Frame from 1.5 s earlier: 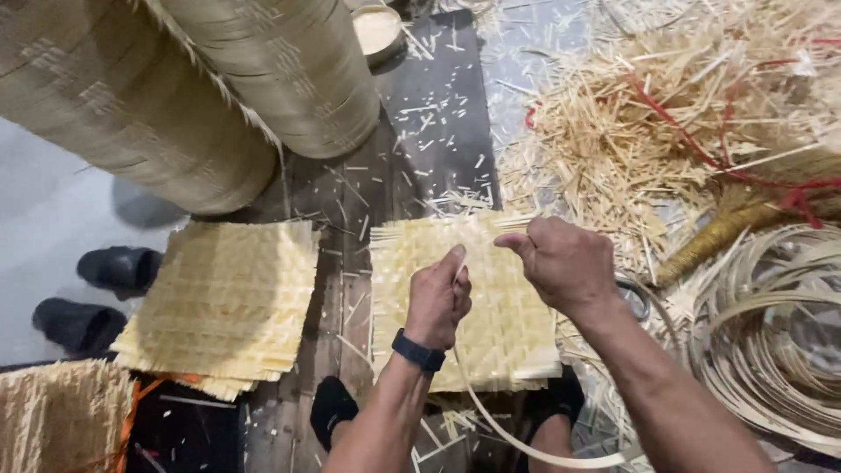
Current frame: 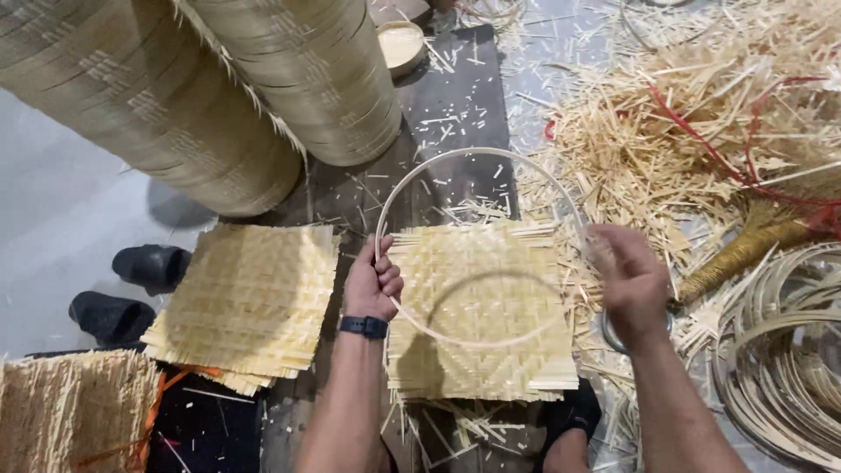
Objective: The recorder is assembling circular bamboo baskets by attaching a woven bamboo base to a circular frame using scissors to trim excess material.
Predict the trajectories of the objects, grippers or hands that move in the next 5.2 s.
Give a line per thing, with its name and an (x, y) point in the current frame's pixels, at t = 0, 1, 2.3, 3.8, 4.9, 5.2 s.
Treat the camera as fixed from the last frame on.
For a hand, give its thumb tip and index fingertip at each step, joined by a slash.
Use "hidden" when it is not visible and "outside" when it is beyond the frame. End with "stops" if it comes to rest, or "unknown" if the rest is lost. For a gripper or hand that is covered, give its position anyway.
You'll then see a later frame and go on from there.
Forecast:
thin bamboo hoop: (484, 247) (472, 291) (471, 315) (467, 328) (453, 309) (447, 325)
woven bamboo mat: (478, 311) (478, 311) (478, 311) (466, 326) (453, 309) (447, 325)
left hand: (369, 237)/(389, 241) (374, 301)/(377, 290) (399, 318)/(394, 312) (449, 252)/(447, 260) (360, 297)/(360, 314) (366, 301)/(377, 319)
right hand: (562, 265)/(559, 253) (552, 282)/(555, 268) (540, 303)/(549, 298) (474, 240)/(482, 254) (594, 252)/(615, 260) (532, 306)/(537, 315)

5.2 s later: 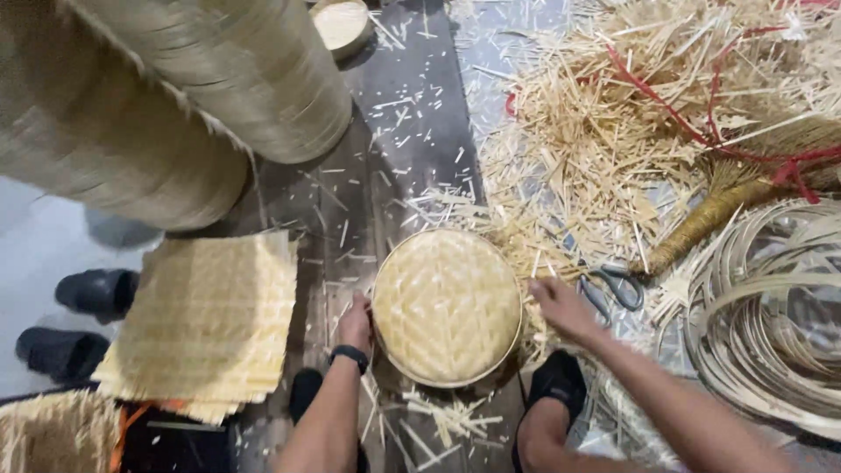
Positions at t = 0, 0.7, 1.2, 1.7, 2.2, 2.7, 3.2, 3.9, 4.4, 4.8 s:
thin bamboo hoop: (447, 309) (465, 299) (471, 299) (470, 300) (470, 304) (471, 311) (470, 311) (472, 316) (468, 320) (468, 324)
woven bamboo mat: (447, 309) (465, 299) (471, 296) (470, 298) (470, 302) (471, 311) (470, 311) (472, 316) (468, 320) (468, 324)
round wooden mold: hidden (465, 298) (472, 296) (470, 298) (471, 302) (472, 310) (471, 309) (473, 315) (469, 320) (468, 324)
metal scissors: (601, 280) (601, 280) (596, 308) (561, 320) (549, 281) (567, 282) (556, 278) (537, 268) (548, 276) (545, 286)
left hand: (361, 293)/(375, 308) (377, 268)/(383, 265) (518, 305)/(481, 254) (506, 322)/(494, 274) (500, 329)/(494, 278) (477, 353)/(502, 311) (517, 344)/(479, 282) (495, 356)/(478, 302) (466, 346)/(488, 312) (461, 357)/(483, 325)
right hand: (532, 286)/(538, 292) (550, 284)/(531, 285) (604, 334)/(616, 309) (558, 317)/(579, 308) (552, 300)/(572, 303) (570, 297)/(593, 299) (568, 297)/(585, 291) (547, 278)/(561, 283) (557, 291)/(574, 291) (563, 286)/(566, 276)

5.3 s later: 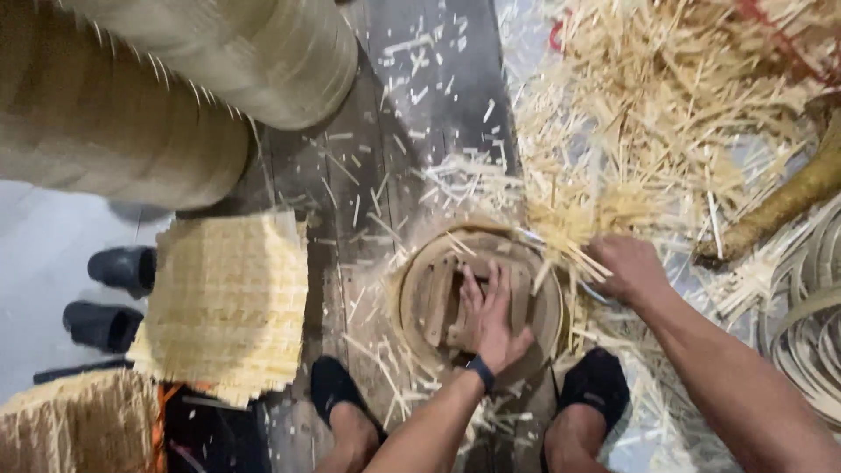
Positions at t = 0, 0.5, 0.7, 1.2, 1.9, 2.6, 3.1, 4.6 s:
thin bamboo hoop: (481, 304) (477, 311) (482, 312) (476, 307) (472, 301) (481, 313) (481, 316) (476, 323)
round wooden mold: (481, 304) (477, 311) (482, 312) (476, 307) (472, 301) (481, 313) (481, 316) (479, 323)
metal scissors: (578, 263) (579, 263) (566, 261) (545, 251) (573, 255) (549, 255) (554, 259) (644, 249)
left hand: (527, 321)/(495, 260) (508, 356)/(520, 291) (505, 361)/(528, 300) (534, 321)/(486, 281) (505, 364)/(495, 301) (481, 381)/(502, 324) (464, 371)/(495, 336) (510, 240)/(497, 240)
right hand: (582, 278)/(593, 256) (592, 281)/(603, 266) (574, 272)/(575, 243) (554, 274)/(575, 241) (588, 269)/(610, 260) (562, 269)/(584, 257) (560, 269)/(584, 264) (548, 304)/(552, 309)

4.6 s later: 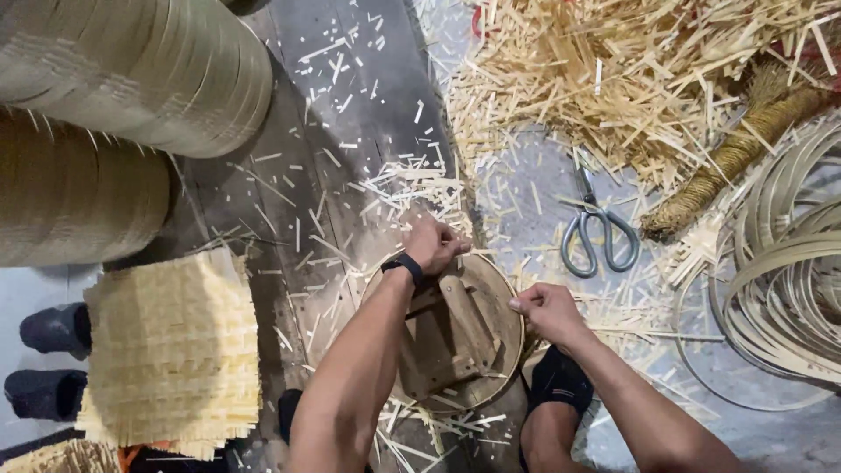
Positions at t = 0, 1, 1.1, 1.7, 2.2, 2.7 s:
thin bamboo hoop: (444, 331) (456, 310) (457, 309) (444, 320) (426, 267) (405, 287)
woven bamboo mat: hidden hidden hidden hidden (426, 267) (405, 287)
round wooden mold: (447, 331) (456, 310) (457, 309) (441, 321) (508, 309) (475, 323)
left hand: (466, 243)/(455, 245) (386, 353)/(387, 357) (402, 366)/(400, 367) (412, 369)/(406, 358) (386, 337)/(377, 297) (296, 247)/(309, 282)
right hand: (512, 302)/(518, 306) (527, 329)/(532, 327) (527, 328)/(531, 326) (471, 324)/(476, 300) (590, 284)/(548, 270) (543, 322)/(519, 304)

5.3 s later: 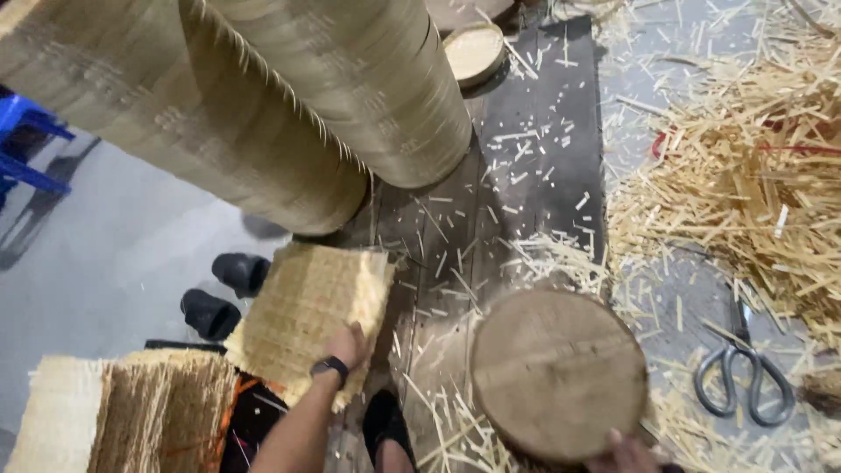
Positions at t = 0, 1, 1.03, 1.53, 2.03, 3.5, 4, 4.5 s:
round wooden mold: (559, 374) hidden hidden hidden (482, 330) hidden hidden hidden
woven bamboo mat: (310, 319) (551, 361) (554, 359) (548, 353) (570, 349) (546, 338) (550, 342) (555, 356)
left hand: (364, 333)/(355, 329) (493, 390)/(476, 376) (481, 368)/(458, 353) (468, 352)/(457, 349) (498, 370)/(492, 377) (534, 413)/(528, 340) (543, 418)/(535, 344) (583, 314)/(581, 292)
right hand: (604, 424)/(585, 424) (630, 384)/(633, 384) (630, 383)/(633, 383) (536, 397)/(544, 351) (550, 405)/(556, 373) outside outside outside

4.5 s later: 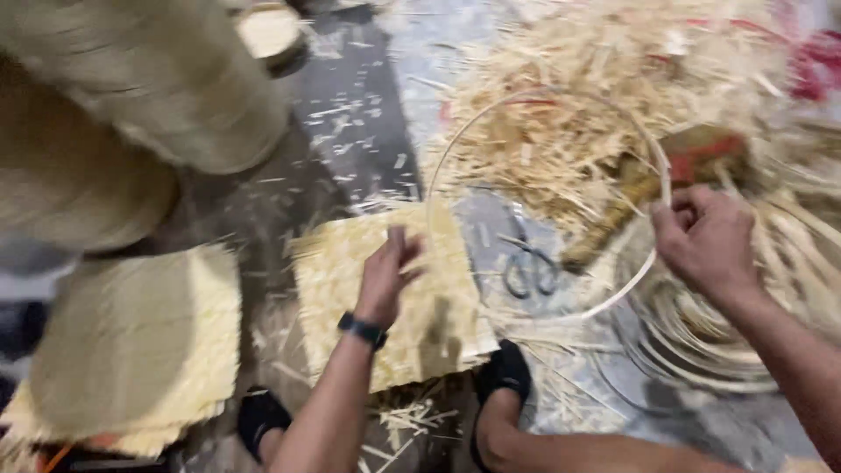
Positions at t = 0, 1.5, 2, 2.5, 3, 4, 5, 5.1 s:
woven bamboo mat: (388, 296) (388, 296) (388, 296) (388, 296) (388, 296) (388, 296) (405, 313) (412, 332)
thin bamboo hoop: (548, 204) (400, 255) (409, 298) (403, 293) (404, 288) (429, 293) (414, 317) (420, 339)
left hand: (399, 245)/(399, 237) (280, 238)/(302, 262) (298, 258)/(304, 281) (326, 303)/(319, 290) (329, 308)/(323, 304) (347, 289)/(340, 285) (381, 248)/(382, 257) (385, 253)/(383, 263)
right hand: (654, 212)/(669, 218) (487, 204)/(475, 232) (476, 224)/(480, 243) (461, 270)/(464, 260) (464, 263)/(469, 261) unknown

